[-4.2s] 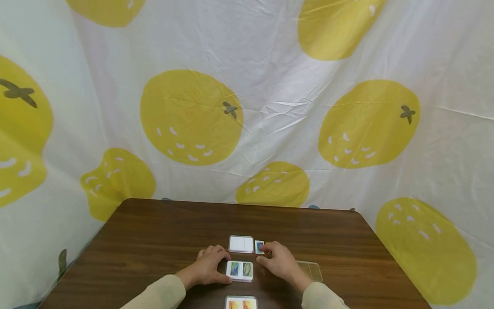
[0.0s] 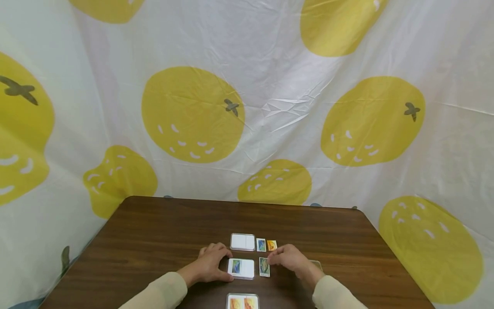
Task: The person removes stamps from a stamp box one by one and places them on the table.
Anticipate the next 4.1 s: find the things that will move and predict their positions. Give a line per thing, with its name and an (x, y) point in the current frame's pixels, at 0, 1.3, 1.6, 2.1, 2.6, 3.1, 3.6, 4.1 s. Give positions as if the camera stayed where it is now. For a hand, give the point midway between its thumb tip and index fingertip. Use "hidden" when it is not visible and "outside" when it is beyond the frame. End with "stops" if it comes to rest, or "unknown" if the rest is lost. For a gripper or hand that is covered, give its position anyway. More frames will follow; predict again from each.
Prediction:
right hand: (270, 255) (268, 257) (268, 255) (264, 254) (256, 252) (252, 250) (247, 253) (244, 256)

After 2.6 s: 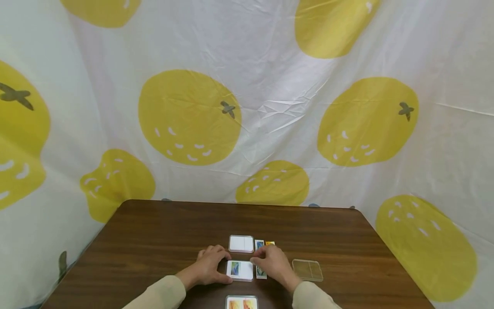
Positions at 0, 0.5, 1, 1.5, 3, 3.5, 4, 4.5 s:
right hand: (255, 253) (250, 252) (245, 254) (243, 257) (243, 255) (244, 255) (243, 255) (247, 253)

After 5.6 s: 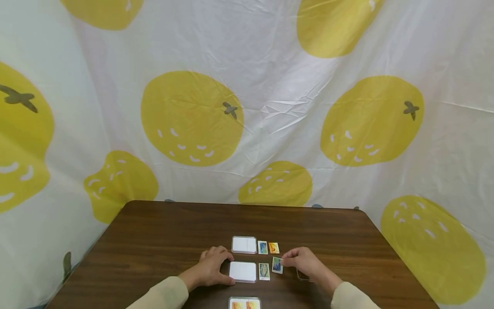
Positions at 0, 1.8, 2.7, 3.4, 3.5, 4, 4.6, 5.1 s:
right hand: (282, 256) (281, 259) (289, 252) (301, 252) (303, 253) (313, 259) (313, 262) (312, 264)

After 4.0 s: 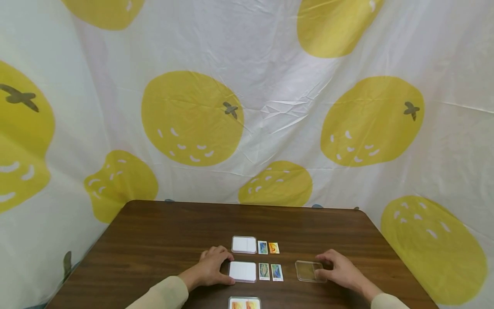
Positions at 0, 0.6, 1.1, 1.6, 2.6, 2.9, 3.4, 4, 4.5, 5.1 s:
clear plastic lid: (310, 271) (310, 271) (310, 270) (310, 270) (294, 262) (285, 261) (267, 261) (251, 262) (246, 263) (242, 264)
right hand: (313, 259) (313, 262) (312, 264) (312, 265) (297, 256) (288, 254) (272, 253) (258, 253) (253, 254) (253, 258)

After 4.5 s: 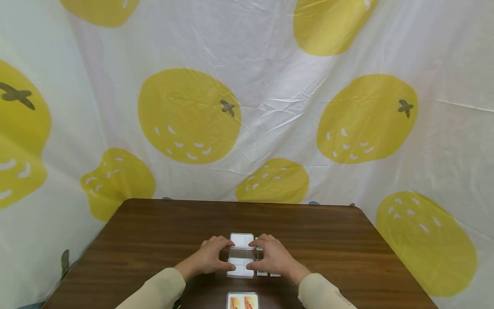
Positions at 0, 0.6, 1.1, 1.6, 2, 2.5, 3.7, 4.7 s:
clear plastic lid: (243, 257) (240, 259) (240, 264) stops
left hand: (238, 250) (236, 253) (236, 256) (236, 260) (236, 261) (237, 261) (236, 261) (232, 257)
right hand: (250, 250) (250, 254) (250, 257) (249, 259) (249, 260) (250, 261) (250, 262) (252, 255)

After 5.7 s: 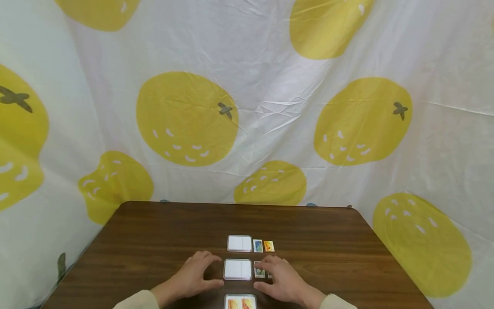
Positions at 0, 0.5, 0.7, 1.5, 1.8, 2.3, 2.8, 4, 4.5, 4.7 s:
left hand: (227, 264) (230, 275) (230, 279) (233, 295) (233, 295) (233, 295) (231, 294) (233, 291) stops
right hand: (256, 267) (253, 281) (251, 288) (248, 294) stops

